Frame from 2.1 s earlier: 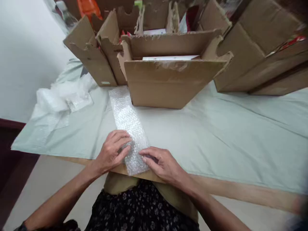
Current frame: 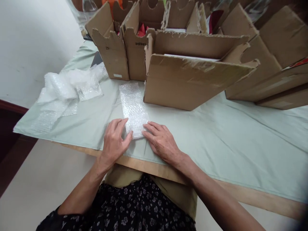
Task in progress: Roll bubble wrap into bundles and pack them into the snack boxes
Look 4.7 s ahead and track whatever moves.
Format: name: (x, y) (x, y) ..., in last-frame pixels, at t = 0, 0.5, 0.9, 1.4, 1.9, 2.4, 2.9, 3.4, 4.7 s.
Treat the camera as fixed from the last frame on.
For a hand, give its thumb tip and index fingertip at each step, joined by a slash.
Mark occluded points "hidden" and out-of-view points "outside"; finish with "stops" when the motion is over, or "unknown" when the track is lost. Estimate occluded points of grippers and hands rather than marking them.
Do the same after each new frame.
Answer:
narrow bubble wrap strip: (134, 112) (136, 120) (137, 120) (137, 122) (136, 125) (141, 131) (141, 135) (141, 130) (153, 142)
left hand: (129, 130)/(128, 120) (134, 143)/(138, 141) (134, 134)/(138, 131) (135, 143)/(137, 139) (131, 134)/(133, 131) (134, 135)/(134, 131) (134, 140)/(136, 134) (130, 133)/(126, 121) (150, 146)/(148, 125)
right hand: (148, 135)/(142, 133) (146, 141)/(145, 144) (153, 141)/(147, 138) (149, 140)/(145, 142) (147, 143)/(143, 138) (150, 141)/(147, 134) (149, 142)/(146, 135) (151, 135)/(146, 129) (157, 142)/(155, 137)

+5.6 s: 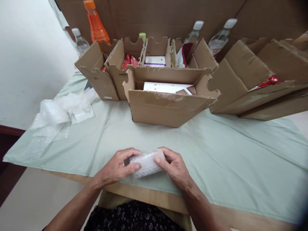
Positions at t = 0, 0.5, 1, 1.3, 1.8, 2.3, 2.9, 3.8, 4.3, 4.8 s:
narrow bubble wrap strip: (147, 164) (153, 159) (211, 75) (147, 74) (139, 85) (136, 88) (136, 88) (108, 115) (134, 108) (133, 108)
cardboard box with white biscuit carton: (166, 99) (166, 99) (166, 99) (166, 99) (166, 99) (166, 99) (164, 103) (148, 127) (164, 124) (165, 120)
left hand: (141, 163)/(143, 159) (132, 107)/(123, 85) (136, 101)/(137, 89) (134, 99)/(136, 96) (135, 99)/(136, 96) (134, 100)/(132, 84) (140, 109)/(138, 98) (115, 149)/(111, 127) (137, 136)/(130, 122) (137, 138)/(129, 122)
right hand: (153, 157)/(152, 159) (161, 150)/(157, 153) (214, 80)/(224, 60) (158, 75)/(146, 74) (141, 86)/(133, 86) (143, 78)/(144, 80) (182, 118)/(185, 112) (182, 156)/(183, 140) (182, 146)/(186, 140) (176, 145)/(179, 139)

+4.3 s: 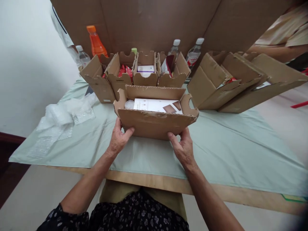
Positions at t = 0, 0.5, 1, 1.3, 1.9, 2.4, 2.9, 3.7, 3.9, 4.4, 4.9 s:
narrow bubble wrap strip: (129, 105) (129, 106) (131, 108) (157, 117) hidden hidden hidden hidden hidden hidden hidden
cardboard box with white biscuit carton: (154, 116) (155, 113) (156, 120) (192, 135) (204, 115) (203, 107) (204, 91) (199, 77) stops
cardboard box with dark red pouch: (172, 71) (172, 71) (172, 71) (172, 71) (172, 71) (172, 71) (172, 71) (172, 71) (172, 71) (172, 71) (169, 79)
left hand: (133, 127)/(127, 117) (134, 131)/(126, 118) (134, 134)/(131, 124) (153, 146)/(152, 135) (184, 171)/(182, 142) (197, 164)/(193, 138) (198, 135)/(197, 118) (196, 123)/(195, 111) (188, 136)/(194, 128) (159, 141)/(163, 134) (162, 143)/(163, 136)
right hand: (169, 133)/(172, 128) (166, 134)/(169, 130) (168, 145)/(172, 139) (197, 165)/(199, 160) unknown

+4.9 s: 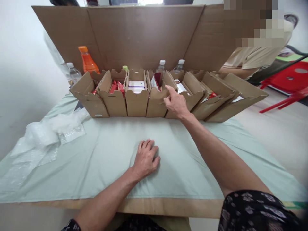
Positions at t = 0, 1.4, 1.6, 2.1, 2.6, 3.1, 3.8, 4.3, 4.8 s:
cardboard box with dark red pouch: (159, 95) (187, 140) (186, 136) (155, 123) (149, 118) (142, 117) (145, 115) (147, 114) (152, 114)
left hand: (157, 157)/(158, 150) (153, 148)/(146, 128) (149, 145)/(147, 131) (129, 135)/(127, 131) (126, 134)/(123, 129) (123, 133)/(118, 125) (125, 132)/(119, 122) (126, 132)/(119, 123) (131, 134)/(125, 124)
right hand: (166, 99)/(165, 86) (208, 171)/(215, 154) (200, 165)/(198, 154) (168, 143)/(169, 133) (163, 138)/(163, 129) (157, 140)/(158, 127) (157, 139)/(157, 133) (158, 138)/(158, 133) (162, 135)/(164, 127)

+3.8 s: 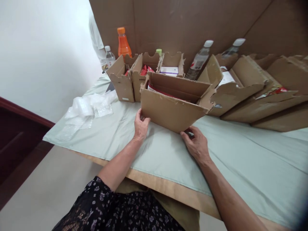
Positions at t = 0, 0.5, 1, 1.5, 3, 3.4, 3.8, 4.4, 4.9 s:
cardboard box with dark red pouch: (174, 105) (176, 104) (182, 104) (185, 102) stops
wide bubble wrap sheet: (103, 108) (103, 108) (103, 108) (103, 108) (103, 106) (138, 124) (182, 142) (171, 141) (168, 141)
left hand: (149, 118)/(145, 108) (150, 119)/(144, 109) (155, 122)/(150, 111) (156, 124)/(152, 111) (106, 107)/(105, 99) (130, 120)/(136, 116) (159, 121)/(162, 118) (153, 124)/(156, 122) (149, 123)/(152, 121)
right hand: (182, 132)/(182, 127) (183, 131)/(183, 127) (188, 129)/(193, 122) (187, 130)/(195, 118) (194, 131)/(192, 130) (193, 131)/(190, 130) (195, 135)/(191, 133) (190, 151)/(184, 139) (189, 151)/(181, 140)

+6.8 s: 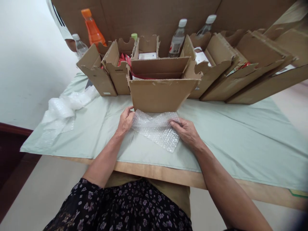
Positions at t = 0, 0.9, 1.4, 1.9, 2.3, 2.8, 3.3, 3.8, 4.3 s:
wide bubble wrap sheet: (156, 129) (156, 130) (156, 130) (155, 132) (158, 132) (159, 129) (158, 130) (155, 137) (155, 137)
left hand: (134, 112)/(135, 107) (136, 115)/(133, 105) (137, 115)/(133, 105) (137, 115)/(137, 112) (138, 116)/(140, 114) (140, 111)/(141, 112) (140, 117)/(137, 122) (134, 121)/(131, 110) (151, 137)/(147, 122)
right hand: (171, 122)/(167, 124) (169, 124)/(166, 126) (169, 124)/(167, 126) (166, 128)/(164, 125) (168, 123)/(166, 125) (175, 118)/(175, 123) (176, 118)/(177, 123) (179, 117)/(180, 107) (157, 133)/(159, 121)

